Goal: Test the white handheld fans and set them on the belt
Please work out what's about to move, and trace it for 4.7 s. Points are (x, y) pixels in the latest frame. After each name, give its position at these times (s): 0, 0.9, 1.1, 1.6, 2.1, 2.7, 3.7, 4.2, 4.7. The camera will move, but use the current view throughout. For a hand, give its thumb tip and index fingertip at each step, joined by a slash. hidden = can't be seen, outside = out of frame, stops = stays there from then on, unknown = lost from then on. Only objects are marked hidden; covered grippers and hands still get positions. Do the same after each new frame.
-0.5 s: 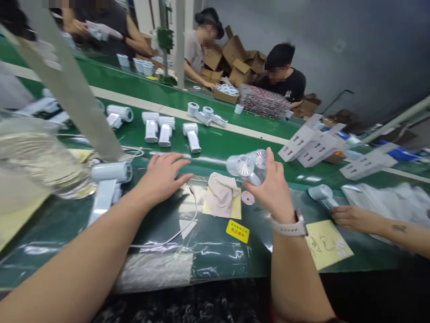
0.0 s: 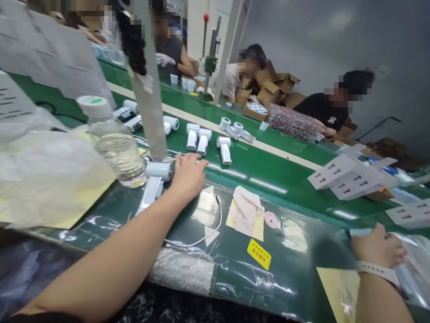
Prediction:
pair of white handheld fans: (214, 145) (215, 148) (205, 168) (203, 160) (203, 159) (197, 159) (205, 161) (223, 173) (225, 175)
white charging cable: (205, 238) (205, 238) (205, 238) (203, 241) (200, 249) (200, 246) (208, 240) (209, 235) (211, 236)
left hand: (202, 172)/(208, 165) (219, 171)/(216, 162) (207, 154)/(218, 164) (194, 148)/(210, 159) (183, 149)/(207, 166) (174, 144)/(202, 166) (183, 152)/(209, 169) (226, 185)/(230, 186) (227, 190)/(232, 187)
right hand: (352, 220)/(366, 211) (219, 148)/(218, 154) (211, 187)/(214, 180) (210, 203)/(209, 201) (204, 199)/(208, 212) (214, 194)/(212, 211) (225, 192)/(223, 196) (226, 200)/(238, 199) (228, 198)/(239, 200)

